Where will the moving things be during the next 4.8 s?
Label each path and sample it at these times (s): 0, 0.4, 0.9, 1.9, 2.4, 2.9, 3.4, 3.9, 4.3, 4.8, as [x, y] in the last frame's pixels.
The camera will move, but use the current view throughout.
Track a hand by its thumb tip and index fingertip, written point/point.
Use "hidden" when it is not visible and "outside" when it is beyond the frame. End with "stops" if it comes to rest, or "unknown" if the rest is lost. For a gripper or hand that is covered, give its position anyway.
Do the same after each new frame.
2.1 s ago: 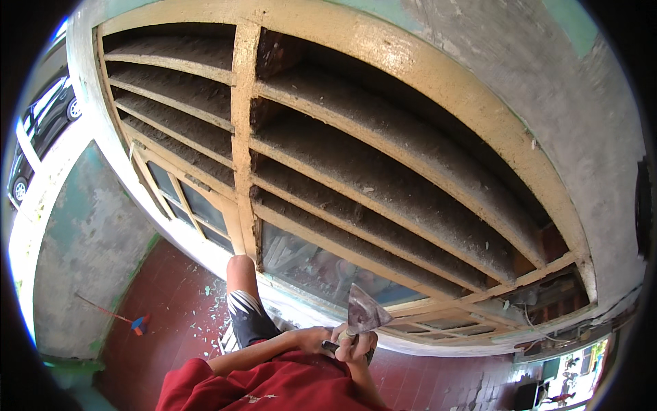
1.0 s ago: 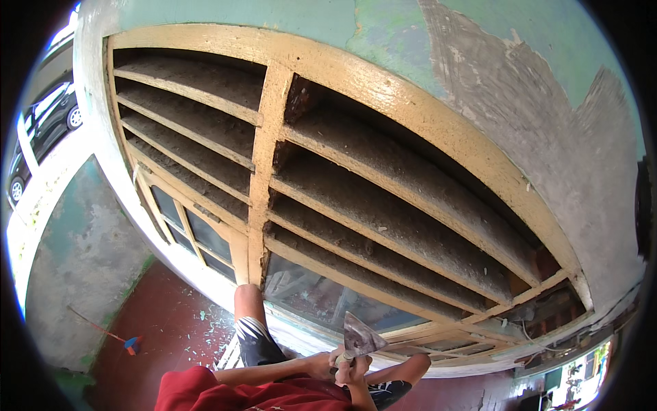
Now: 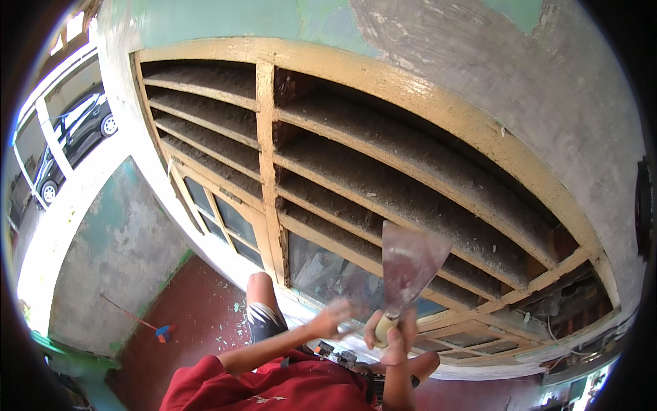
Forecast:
metal paint scraper with beige handle: [398, 299] [409, 216] [402, 141] [372, 39] [370, 20] [374, 7] [303, 10] [357, 109] [356, 80] [354, 78]
left hand: [355, 329]/[362, 314] [395, 179]/[414, 141] [380, 99]/[368, 47] [351, 62]/[338, 45] [337, 60]/[340, 53] [342, 49]/[351, 40] [297, 34]/[300, 31] [332, 100]/[305, 40] [336, 87]/[316, 48] [345, 85]/[317, 48]
right hand: [391, 330]/[388, 294] [413, 257]/[408, 197] [400, 222]/[415, 135] [421, 178]/[402, 50] [430, 38]/[405, 20] [427, 15]/[390, 4] [306, 22]/[302, 11] [368, 179]/[360, 122] [385, 144]/[378, 101] [377, 156]/[360, 103]

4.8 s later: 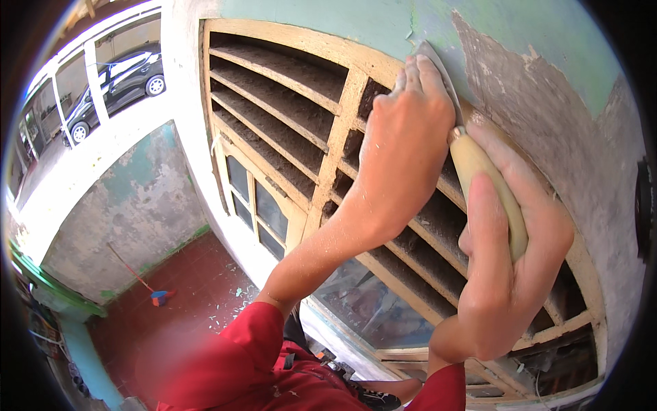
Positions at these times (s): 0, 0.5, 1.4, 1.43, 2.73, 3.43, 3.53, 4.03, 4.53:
metal paint scraper with beige handle: [458, 122] [457, 132] [454, 125] [452, 123] [429, 136] [433, 128] [425, 120] [418, 116] [416, 134]
left hand: [436, 120]/[420, 78] [437, 132]/[424, 95] [416, 121]/[414, 114] [414, 119]/[414, 115] [405, 127]/[397, 97] [412, 117]/[408, 64] [405, 118]/[397, 68] [399, 107]/[392, 76] [403, 117]/[398, 67]
right hand: [475, 201]/[473, 153] [477, 202]/[481, 167] [489, 173]/[469, 138] [490, 171]/[469, 136] [462, 186]/[447, 142] [467, 191]/[447, 147] [465, 180]/[440, 139] [449, 172]/[426, 134] [440, 190]/[422, 148]

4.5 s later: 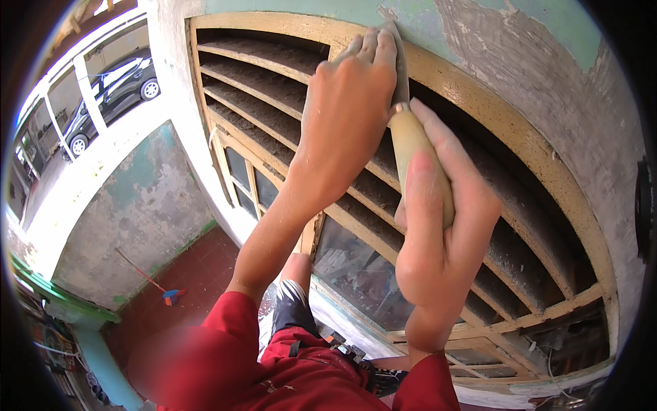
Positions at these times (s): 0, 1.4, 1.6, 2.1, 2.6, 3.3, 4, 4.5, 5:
metal paint scraper with beige handle: [400, 98] [412, 153] [430, 163] [448, 185] [467, 196] [471, 177] [479, 178] [478, 185] [476, 186]
left hand: [389, 85]/[378, 35] [416, 98]/[435, 59] [429, 112]/[451, 67] [440, 122]/[456, 76] [456, 137]/[454, 91] [448, 129]/[443, 70] [452, 128]/[445, 74] [447, 137]/[444, 82] [442, 138]/[440, 84]
right hand: [426, 147]/[406, 108] [406, 219]/[421, 135] [422, 228]/[432, 146] [436, 257]/[455, 189] [453, 270]/[469, 207] [479, 245]/[484, 181] [492, 245]/[492, 182] [492, 254]/[492, 187] [501, 258]/[480, 194]

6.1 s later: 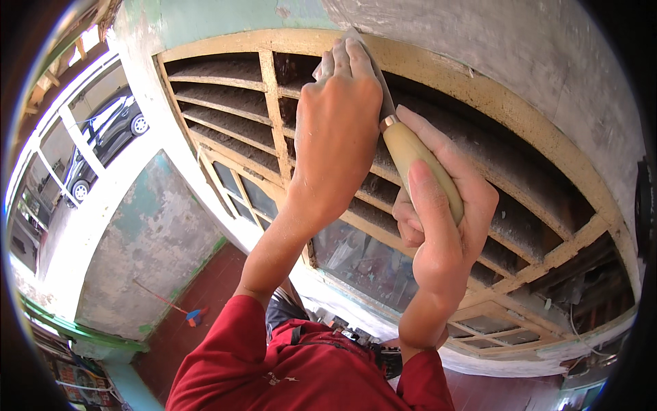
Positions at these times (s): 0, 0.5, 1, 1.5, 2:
metal paint scraper with beige handle: [387, 111] [386, 120] [373, 114] [360, 101] [354, 90]
left hand: [362, 104]/[348, 55] [364, 102]/[356, 52] [350, 97]/[336, 39] [344, 91]/[326, 51] [341, 87]/[324, 34]
right hand: [417, 166]/[402, 121] [406, 176]/[399, 124] [395, 171]/[387, 115] [386, 148]/[356, 149] [382, 129]/[370, 165]

